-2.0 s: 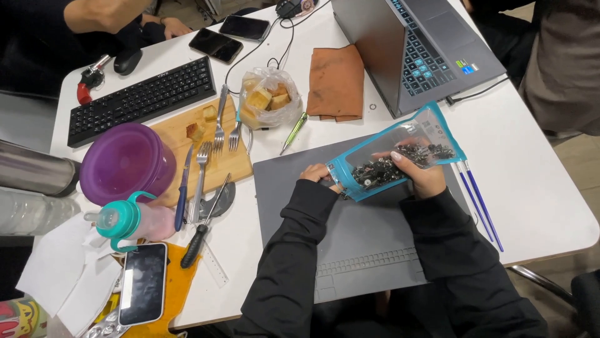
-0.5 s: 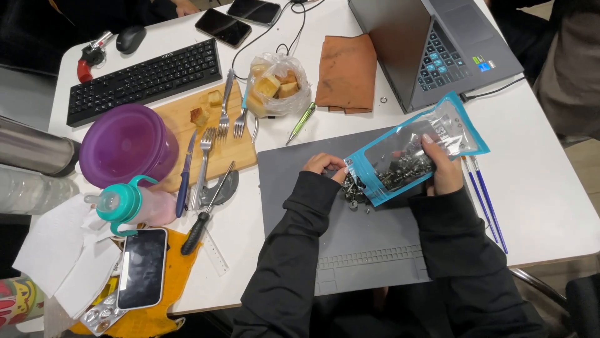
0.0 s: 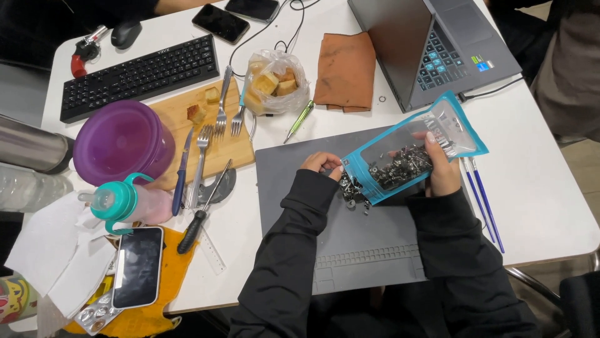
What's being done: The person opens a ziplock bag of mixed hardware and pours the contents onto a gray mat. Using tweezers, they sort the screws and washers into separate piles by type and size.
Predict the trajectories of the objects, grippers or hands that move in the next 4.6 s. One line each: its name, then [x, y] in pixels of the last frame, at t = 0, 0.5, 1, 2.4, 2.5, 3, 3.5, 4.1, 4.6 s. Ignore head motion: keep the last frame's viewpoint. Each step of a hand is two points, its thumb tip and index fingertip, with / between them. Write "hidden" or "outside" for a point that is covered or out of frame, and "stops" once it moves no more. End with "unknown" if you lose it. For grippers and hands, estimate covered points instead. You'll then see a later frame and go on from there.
blue and clear ziplock bag: [414, 150] [417, 149] [421, 146] [435, 142] [436, 140] [450, 133] [444, 136] stops
pile of mixed screws and washers: [366, 186] [363, 187] [360, 186] [362, 176] [364, 173] [362, 179] stops
black tweezers: hidden hidden hidden hidden hidden hidden hidden [465, 221] [460, 204]
left hand: [341, 169]/[339, 165] [348, 173]/[343, 166] [350, 171]/[349, 167] [400, 196]/[399, 167] [402, 195]/[404, 169] [389, 194]/[394, 180] [376, 206]/[381, 198] [369, 195]/[372, 177] [369, 199]/[370, 179]
right hand: [417, 135]/[406, 136] [419, 134]/[418, 134] [438, 130]/[427, 137] [457, 133]/[453, 124] [458, 132]/[449, 123] [454, 131]/[444, 126] [440, 134]/[456, 141] [484, 195]/[492, 197] [455, 215]/[465, 214]

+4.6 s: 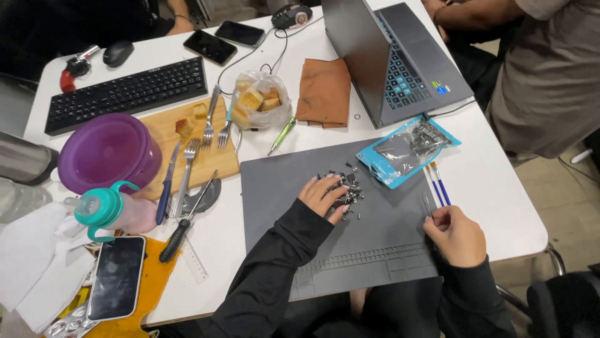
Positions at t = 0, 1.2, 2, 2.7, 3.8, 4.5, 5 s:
black tweezers: [429, 212] [380, 196] [382, 187] [383, 192] [380, 181] [385, 183] [374, 195]
left hand: [347, 209]/[347, 189] [343, 202]/[340, 203] [340, 202]/[341, 203] [327, 201]/[330, 202] [324, 192]/[322, 193] [315, 188]/[313, 198] [315, 195]/[306, 217]
right hand: [426, 223]/[435, 223] [362, 199]/[359, 198] [364, 188]/[360, 192] [368, 191]/[363, 193] [365, 187]/[367, 182] [369, 185]/[374, 186] [356, 198]/[360, 202]

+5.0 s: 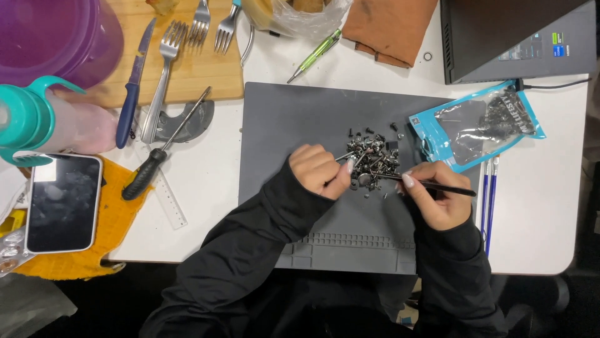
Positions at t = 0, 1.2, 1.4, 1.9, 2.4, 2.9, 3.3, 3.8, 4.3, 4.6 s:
black tweezers: [428, 184] [433, 180] [469, 175] [467, 171] [459, 169] [423, 182] [417, 181] [407, 188] [416, 190] [436, 185]
round silver disc: [364, 179] [358, 184] [344, 170] [311, 134] [278, 98] stops
left hand: [350, 163]/[327, 186] [360, 192]/[358, 174] [358, 191]/[357, 178] [362, 178]/[357, 174] [286, 102]/[282, 96] [317, 121]/[317, 123] [321, 125]/[322, 131] [336, 141]/[333, 149] [342, 183]/[343, 175] [340, 176]/[341, 174]
right hand: [399, 176]/[401, 181] [412, 174]/[412, 174] [452, 161]/[456, 165] [449, 154]/[451, 159] [455, 154]/[443, 156] [424, 169]/[409, 176] [422, 173]/[410, 186] [414, 178]/[398, 187] [426, 176]/[409, 188] [455, 170]/[429, 179]

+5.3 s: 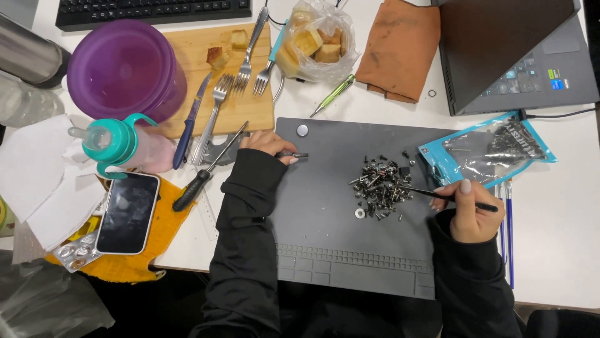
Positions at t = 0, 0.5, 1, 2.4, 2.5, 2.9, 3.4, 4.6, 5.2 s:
black tweezers: [450, 198] [451, 198] [448, 197] [441, 193] [434, 192] [413, 191] [416, 187] [453, 224] [408, 226]
thick dark bolt: hidden hidden [365, 190] [300, 151] stops
long silver screw: [356, 180] [356, 180] [356, 180] [356, 180] [356, 180] [356, 180] [356, 179] [353, 169] [335, 195]
left hand: [294, 158]/[294, 152] [336, 165]/[329, 160] [370, 194]/[363, 186] [298, 161]/[300, 147] [299, 161]/[300, 147] [307, 162]/[306, 150] [351, 179]/[351, 171] [351, 172]/[347, 170] [332, 207]/[326, 205]
right hand: [464, 182]/[441, 193] [466, 181]/[442, 192] [463, 181]/[440, 192] [448, 178]/[431, 188] [440, 180]/[427, 187] [412, 190]/[406, 187] [421, 179]/[409, 183] [453, 215]/[439, 216] [413, 231]/[407, 219]

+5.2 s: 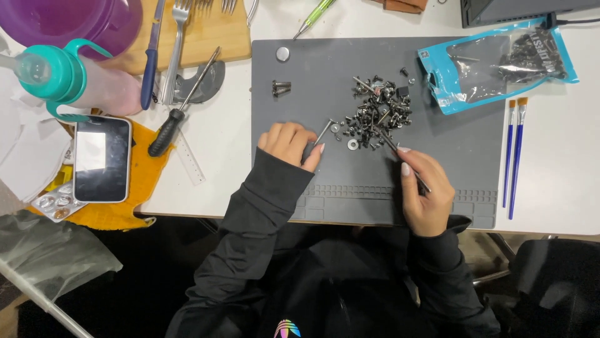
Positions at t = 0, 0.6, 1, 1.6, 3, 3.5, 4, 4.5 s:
black tweezers: [402, 159] [409, 140] [407, 139] [409, 142] [408, 147] [407, 150] [404, 159] [418, 151]
long silver screw: [323, 131] hidden hidden [323, 131] [278, 139] [282, 129] [272, 133] [272, 133]
long silver screw: [364, 84] [369, 85] [368, 89] [274, 134] [271, 134] [280, 126] [271, 130] [271, 130]
left hand: [320, 145]/[313, 142] [356, 88]/[362, 79] [355, 95]/[353, 95] [263, 143]/[262, 138] [271, 145]/[258, 138] [276, 129]/[275, 127] [343, 145]/[340, 130] [343, 132]/[350, 127]
right hand: [408, 164]/[402, 152] [416, 148]/[410, 136] [412, 150]/[408, 135] [418, 150]/[411, 140] [417, 152]/[410, 142] [416, 155]/[408, 146] [411, 160]/[404, 153] [424, 155]/[417, 148]

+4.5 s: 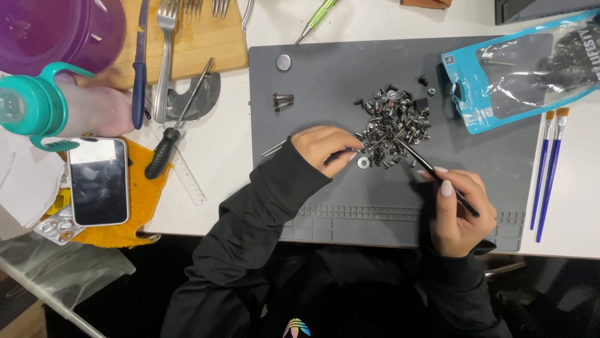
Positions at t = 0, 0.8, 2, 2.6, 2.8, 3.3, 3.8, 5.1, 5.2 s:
black tweezers: [437, 177] [428, 174] [443, 169] [445, 170] [446, 172] [445, 175] [441, 173] [405, 199] [403, 201]
silver washer: hidden hidden hidden hidden [396, 107] [376, 171] [374, 183] [293, 176] [288, 179]
left hand: [352, 151]/[360, 147] [371, 148]/[382, 127] [375, 115]/[372, 111] [382, 98]/[384, 96] [389, 107]/[392, 104] [376, 171]/[379, 161] [367, 193]/[371, 179] [293, 187]/[298, 176] [298, 192]/[301, 178]
right hand: [444, 184]/[436, 173] [431, 180]/[425, 165] [458, 183]/[446, 172] [461, 186]/[449, 175] [461, 186]/[449, 175] [457, 187]/[447, 176] [457, 185]/[445, 176] [412, 204]/[404, 196] [409, 206]/[400, 199]

